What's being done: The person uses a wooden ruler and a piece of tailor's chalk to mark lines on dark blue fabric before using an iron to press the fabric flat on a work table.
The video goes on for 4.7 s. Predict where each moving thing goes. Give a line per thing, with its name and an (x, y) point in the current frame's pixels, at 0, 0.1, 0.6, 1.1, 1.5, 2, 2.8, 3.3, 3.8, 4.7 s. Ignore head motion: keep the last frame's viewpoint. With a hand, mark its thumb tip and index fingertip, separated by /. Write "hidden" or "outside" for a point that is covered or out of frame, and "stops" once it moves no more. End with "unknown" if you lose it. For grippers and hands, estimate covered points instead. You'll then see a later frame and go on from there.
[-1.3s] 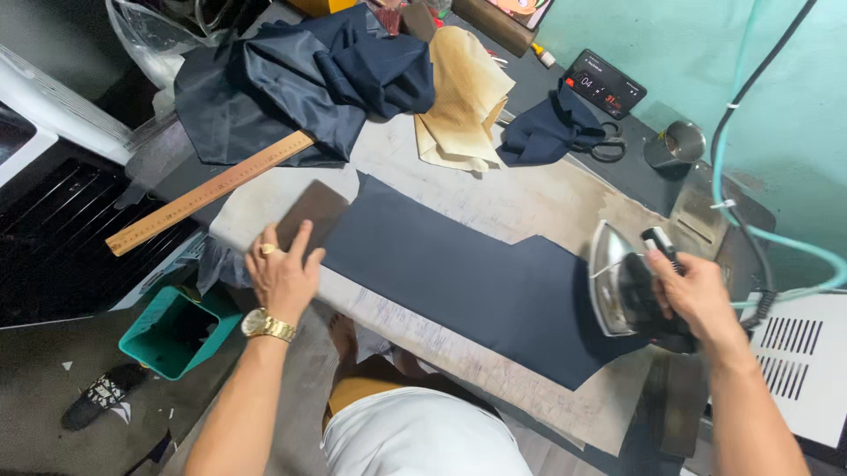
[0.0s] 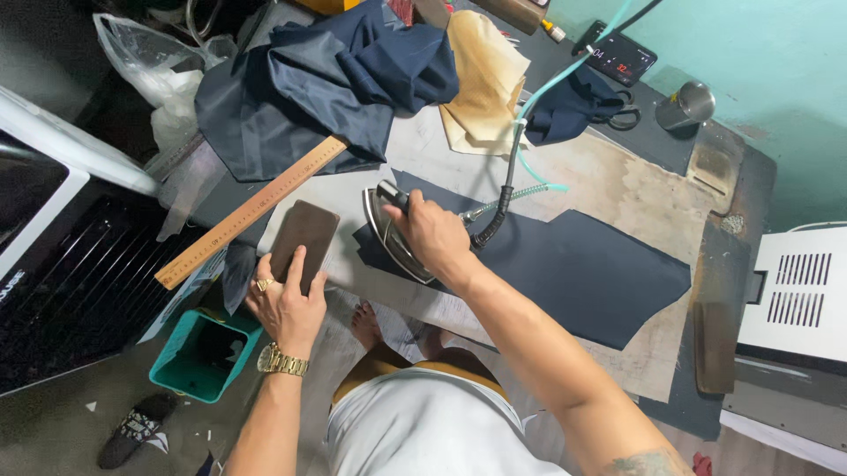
steam iron with black handle: (405, 235) (416, 215) (501, 234) (512, 255) (440, 283) (551, 305) (510, 268) (584, 259) (641, 273) (675, 284)
dark brown rectangular pressing block: (302, 246) (303, 246) (428, 241) (362, 202) (339, 221) (383, 238) (383, 239) (382, 239) (381, 238) (543, 291)
left hand: (323, 276)/(303, 249) (323, 276)/(303, 249) (429, 270)/(423, 242) (373, 232)/(358, 206) (351, 253)/(338, 224) (388, 266)/(381, 241) (388, 267)/(380, 242) (386, 267)/(380, 243) (385, 265)/(379, 241) (529, 314)/(535, 291)
right hand: (388, 211)/(417, 214) (402, 188)/(430, 194) (496, 205)/(515, 221) (502, 227)/(515, 234) (414, 293)/(429, 278) (537, 313)/(553, 307) (494, 260)/(505, 247) (589, 232)/(598, 241) (636, 257)/(646, 271) (681, 256)/(692, 283)

